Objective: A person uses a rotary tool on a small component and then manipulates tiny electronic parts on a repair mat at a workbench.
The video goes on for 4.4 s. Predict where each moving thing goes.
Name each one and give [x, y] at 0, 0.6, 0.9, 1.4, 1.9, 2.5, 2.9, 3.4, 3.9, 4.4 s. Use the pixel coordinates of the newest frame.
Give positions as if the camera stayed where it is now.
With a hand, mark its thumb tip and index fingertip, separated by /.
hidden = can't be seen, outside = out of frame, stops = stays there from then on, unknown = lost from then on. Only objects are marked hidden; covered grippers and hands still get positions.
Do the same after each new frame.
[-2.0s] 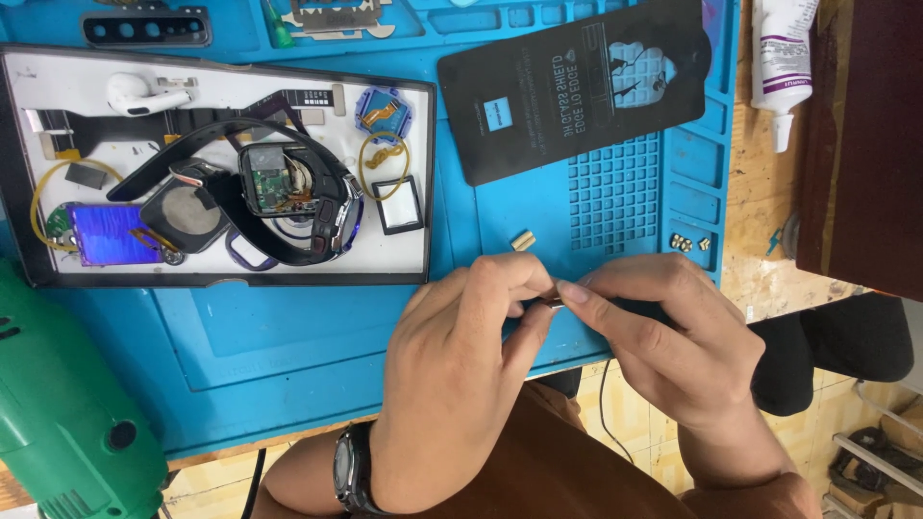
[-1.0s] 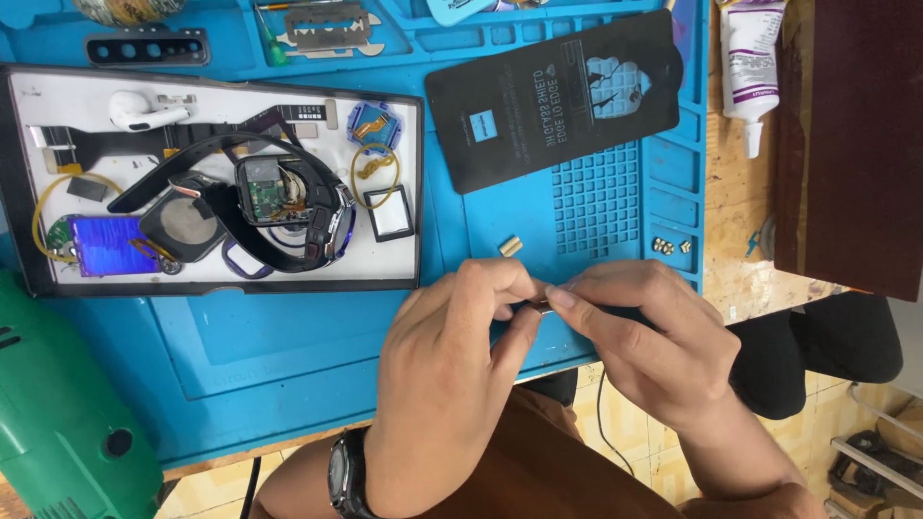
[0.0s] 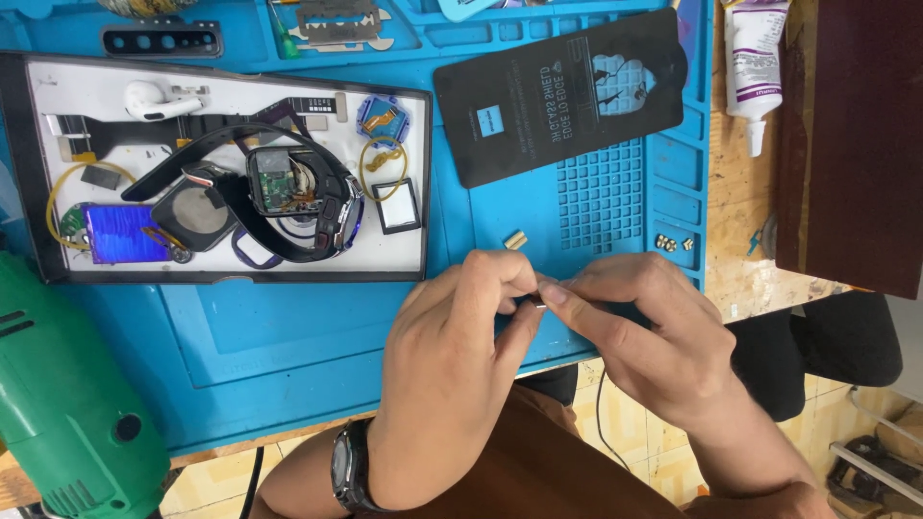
tiny dark metallic component: [535, 301] [531, 300] [529, 301] [535, 300] [538, 304] [530, 304] [529, 301] [536, 299] [543, 317] [565, 339]
left hand: [538, 307]/[522, 290] [534, 304]/[521, 291] [538, 305]/[521, 295] [538, 305]/[521, 296] [538, 306]/[521, 297] [538, 308]/[521, 299] [537, 309]/[520, 297] [540, 311]/[521, 296] [557, 319]/[531, 316] [569, 359]/[566, 332]
right hand: [565, 303]/[549, 292] [577, 307]/[548, 291] [576, 305]/[549, 292] [564, 305]/[551, 293] [564, 307]/[553, 296] [574, 312]/[547, 294] [571, 305]/[548, 295] [569, 305]/[551, 298] [589, 323]/[558, 312] [589, 333]/[575, 310]

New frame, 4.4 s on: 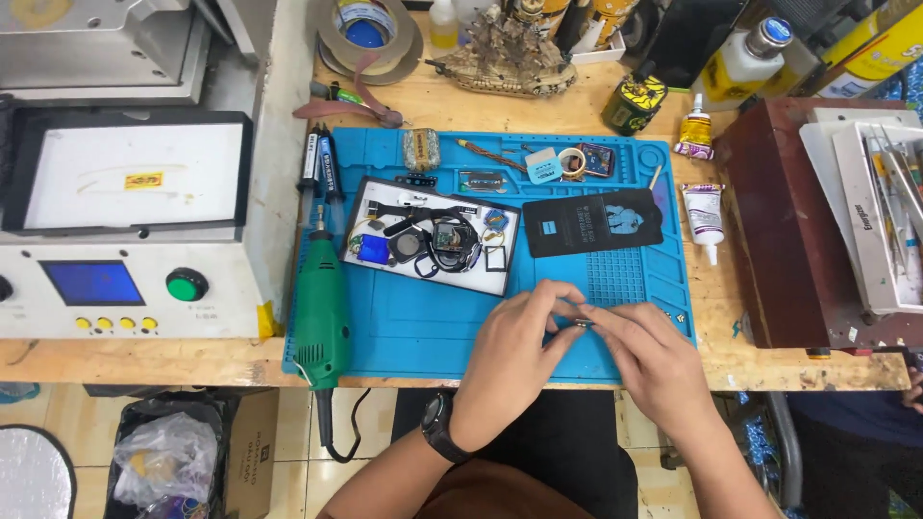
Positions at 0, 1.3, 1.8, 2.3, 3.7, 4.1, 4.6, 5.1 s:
tiny dark metallic component: [581, 323] [574, 312] [586, 317] [590, 315] [579, 302] [574, 305] stops
left hand: [582, 331]/[578, 304] [581, 325]/[582, 292] [588, 325]/[592, 310] [582, 319]/[584, 322] [583, 306]/[581, 274] [571, 309]/[570, 285] stops
right hand: [600, 334]/[587, 307] [604, 332]/[583, 312] [603, 331]/[593, 314] [603, 330]/[595, 313] [603, 308]/[586, 293] [597, 309]/[580, 298] [592, 314]/[577, 300] [600, 317]/[577, 300]

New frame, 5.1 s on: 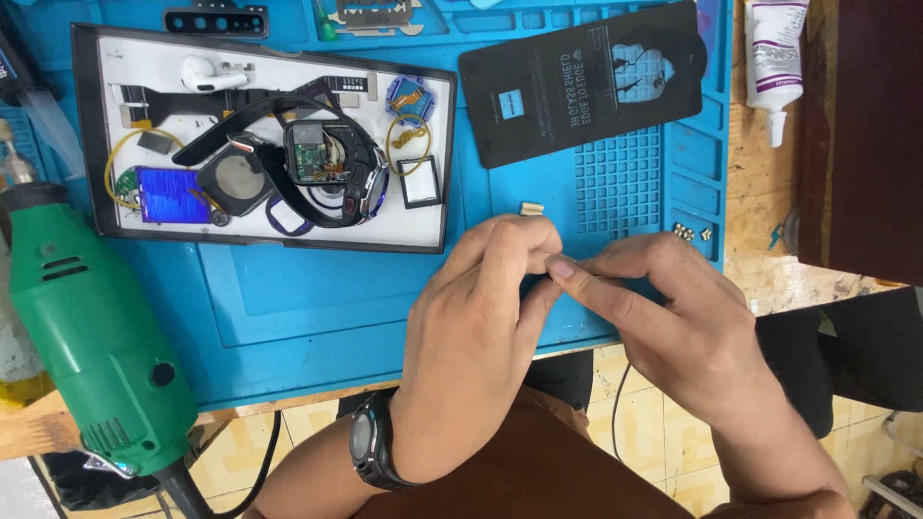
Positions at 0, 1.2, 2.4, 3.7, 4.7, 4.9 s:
tiny dark metallic component: [548, 275] [553, 273] [559, 274] [556, 275] [572, 286] [575, 290]
left hand: [544, 278]/[547, 256] [554, 274]/[543, 260] [555, 276]/[544, 262] [549, 276]/[534, 271] [575, 303]/[581, 252] [576, 309]/[583, 282]
right hand: [598, 280]/[564, 265] [593, 278]/[567, 265] [599, 270]/[571, 261] [586, 281]/[566, 265] [609, 292]/[589, 272] [616, 297]/[587, 278]

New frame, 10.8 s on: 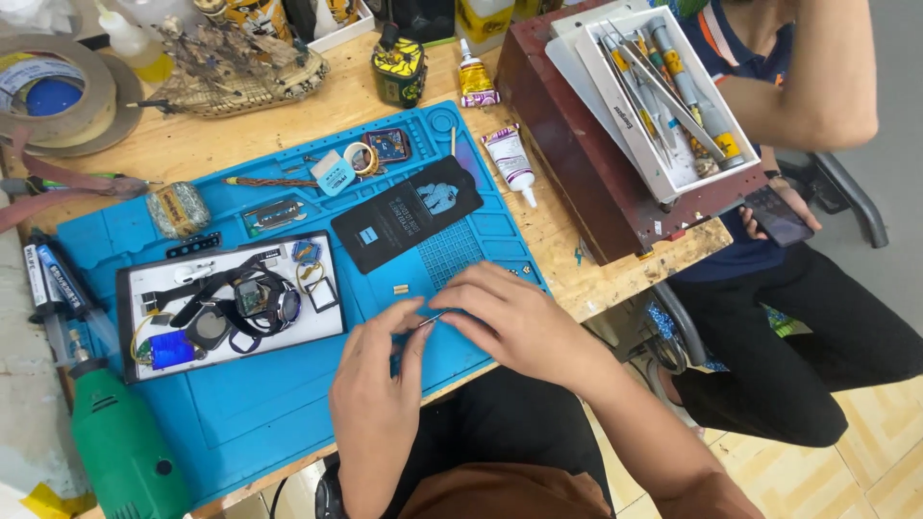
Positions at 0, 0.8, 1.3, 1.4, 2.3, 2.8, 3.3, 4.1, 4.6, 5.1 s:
left hand: [425, 334]/[419, 302] [431, 323]/[424, 309] [405, 337]/[391, 294] [419, 332]/[406, 288] [402, 325]/[414, 315] [397, 327]/[415, 322] [400, 323]/[414, 325] stops
right hand: [446, 320]/[433, 306] [469, 327]/[439, 311] [491, 345]/[444, 324] [488, 333]/[439, 315] [437, 313]/[424, 308] stops

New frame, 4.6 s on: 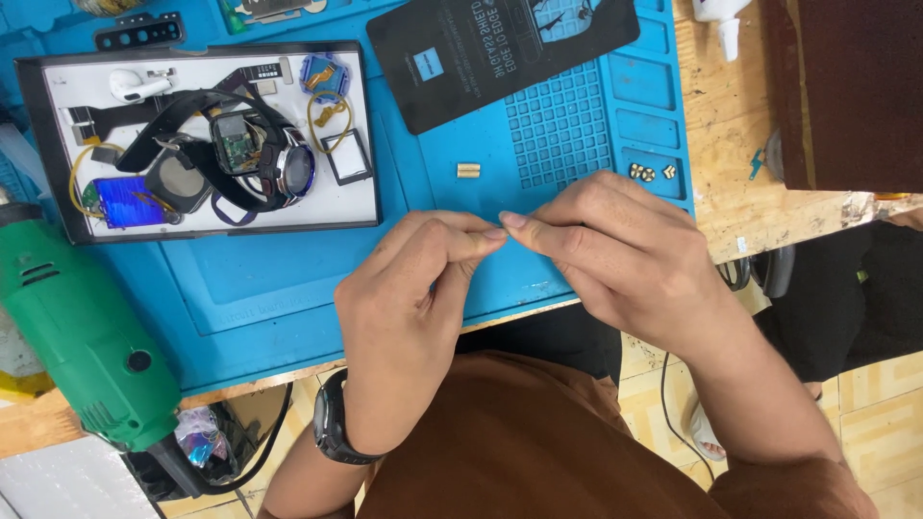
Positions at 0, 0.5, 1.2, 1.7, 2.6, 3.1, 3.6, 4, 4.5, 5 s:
left hand: [473, 239]/[496, 249] [473, 238]/[497, 251] [488, 235]/[505, 253] stops
right hand: [518, 234]/[513, 226] [520, 236]/[511, 227] [537, 230]/[521, 225] stops

